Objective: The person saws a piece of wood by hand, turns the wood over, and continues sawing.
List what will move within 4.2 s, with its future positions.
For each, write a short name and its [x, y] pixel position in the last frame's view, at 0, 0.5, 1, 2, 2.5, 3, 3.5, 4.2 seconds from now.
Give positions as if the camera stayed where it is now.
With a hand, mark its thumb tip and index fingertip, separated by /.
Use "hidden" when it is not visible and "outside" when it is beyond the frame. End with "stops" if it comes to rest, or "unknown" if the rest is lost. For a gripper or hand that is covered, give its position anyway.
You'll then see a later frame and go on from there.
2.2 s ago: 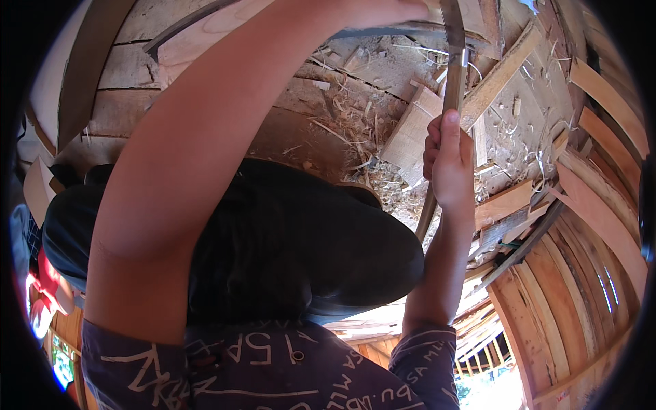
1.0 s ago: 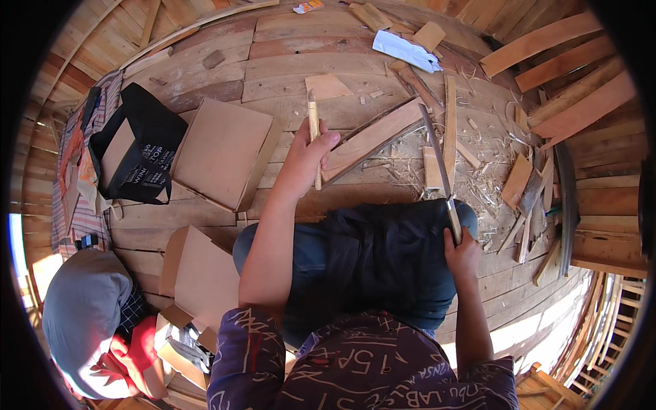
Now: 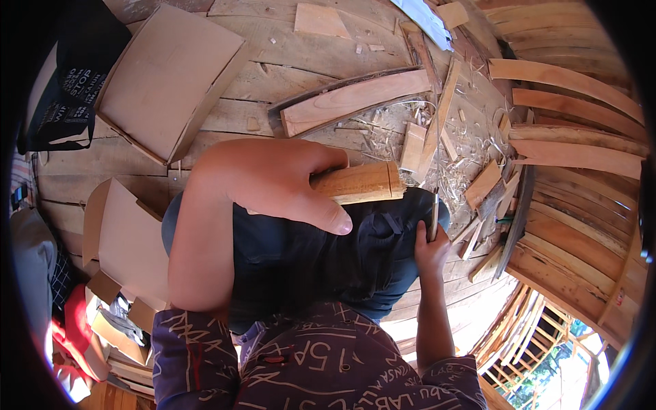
hand saw with long wooden handle: [435, 210] [435, 212] [436, 214] [438, 213] [438, 210] [438, 207] [432, 186] [425, 185]
short flat piece of wood: [343, 186] [342, 203] [345, 203] [347, 203] [350, 202] [346, 173] [343, 161] [412, 282]
left hand: [347, 233]/[327, 189] [334, 252]/[331, 197] [336, 250]/[333, 196] [335, 249]/[335, 196] [340, 248]/[341, 195] [356, 213]/[331, 174] [365, 184]/[346, 149] [428, 236]/[434, 287]

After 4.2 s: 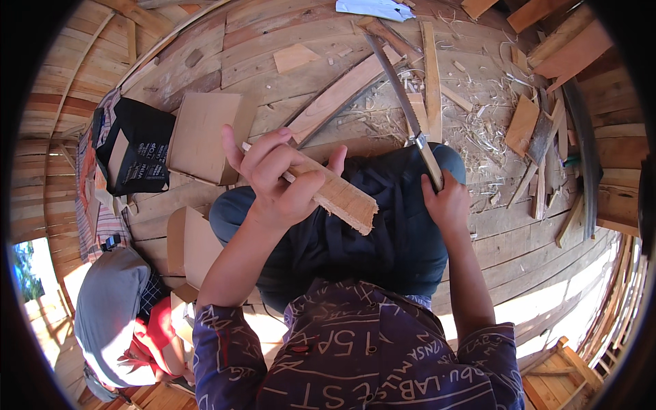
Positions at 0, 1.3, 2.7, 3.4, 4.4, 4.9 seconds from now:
hand saw with long wooden handle: [418, 137] [424, 89] [403, 94] [405, 93] [396, 83] [396, 83]
short flat piece of wood: [320, 189] [352, 81] [354, 72] stops
left hand: [342, 153]/[319, 180] [367, 86]/[338, 71] [364, 77]/[338, 64] [365, 76]/[340, 65] stops
right hand: [426, 175]/[439, 184] [440, 121]/[439, 124] [417, 114]/[421, 116] [420, 114]/[424, 114] [412, 105]/[418, 105] [411, 105]/[416, 104]

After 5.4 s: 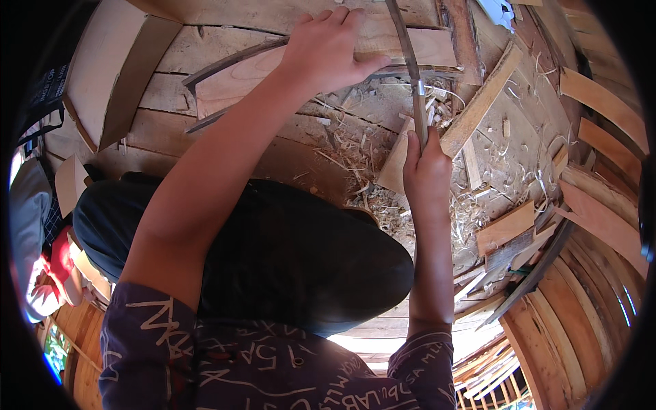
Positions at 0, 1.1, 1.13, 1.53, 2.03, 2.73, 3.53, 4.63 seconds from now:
hand saw with long wooden handle: [417, 89] [427, 119] [427, 124] [428, 115] [430, 120] [438, 130] [449, 148] [429, 90]
short flat piece of wood: [373, 37] [373, 33] [373, 34] [377, 39] [380, 41] [401, 46] [406, 46] [381, 39]
left hand: [386, 56]/[361, 10] [385, 51]/[361, 10] [387, 54]/[363, 12] [389, 57]/[363, 14] [386, 51]/[362, 4] [391, 42]/[357, 4] [392, 43]/[363, 4] [395, 46]/[366, 7]
right hand: [413, 142]/[421, 143] [416, 157]/[421, 160] [417, 167]/[421, 171] [417, 159]/[423, 159] [417, 162]/[422, 162] [420, 173]/[428, 169] [431, 187]/[435, 185] [418, 147]/[424, 143]

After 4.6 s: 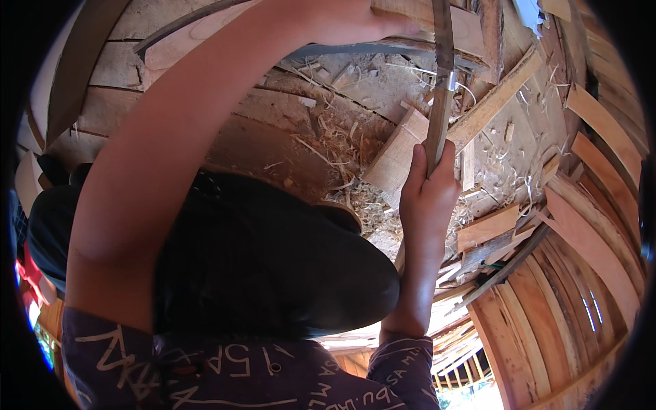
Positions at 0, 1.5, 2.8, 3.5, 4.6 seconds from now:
hand saw with long wooden handle: [444, 82] [461, 150] [453, 124] [459, 139] [452, 73]
short flat piece of wood: [398, 10] [414, 14] [418, 23] [426, 11] [421, 13]
left hand: [417, 23]/outside [403, 5]/outside [410, 14]/outside [412, 11]/outside [406, 4]/outside
right hand: [420, 147]/[428, 142] [432, 208]/[437, 204] [428, 185]/[435, 179] [425, 197]/[432, 196] [434, 128]/[438, 129]

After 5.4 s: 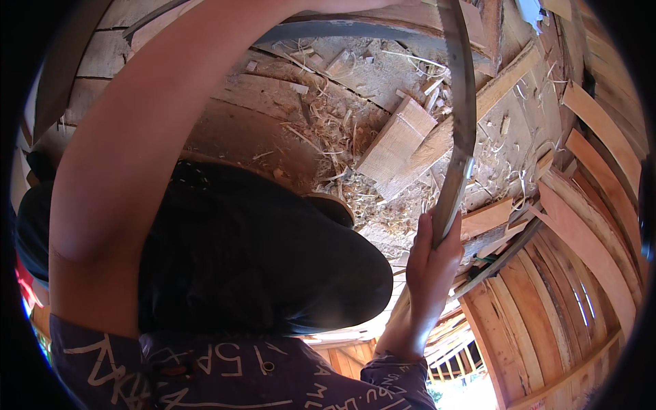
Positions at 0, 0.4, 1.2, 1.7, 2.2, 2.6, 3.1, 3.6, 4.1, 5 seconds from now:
hand saw with long wooden handle: [463, 159] [462, 147] [455, 99] [460, 75] [459, 66] [459, 131] [461, 119] [456, 93] [454, 190] [420, 260]
short flat piece of wood: [434, 7] [428, 7] [415, 8] [424, 9] [433, 10] outside [422, 12] [417, 5] [436, 21] hidden
left hand: outside outside [425, 17]/outside [420, 5]/outside [432, 10]/outside [420, 15]/outside [436, 25]/outside [426, 27]/outside [426, 14]/outside unknown
right hand: [424, 216]/[430, 211] [428, 207]/[434, 201] [425, 161]/[434, 157] [433, 130]/[438, 132] [434, 132]/[440, 130] [428, 185]/[434, 182] [432, 172]/[440, 168] [424, 159]/[431, 155] [416, 253]/[426, 243] [352, 289]/[358, 284]

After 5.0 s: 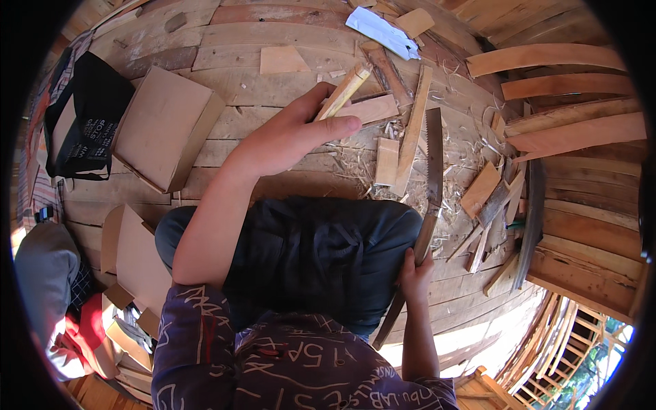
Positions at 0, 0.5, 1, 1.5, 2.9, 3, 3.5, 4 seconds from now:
short flat piece of wood: [336, 100] [308, 92] [302, 106] [279, 146] [331, 146] [331, 145] [349, 152] [348, 163]
left hand: [350, 121]/[351, 102] [327, 113]/[337, 96] [313, 145]/[332, 103] [289, 179]/[338, 140] [340, 193]/[319, 103] [344, 180]/[316, 99] [351, 170]/[339, 129] [343, 169]/[338, 155]
right hand: [408, 249]/[411, 249] [415, 248]/[418, 247] [415, 245]/[417, 245] [417, 246]/[430, 238] [419, 247]/[420, 248] stops

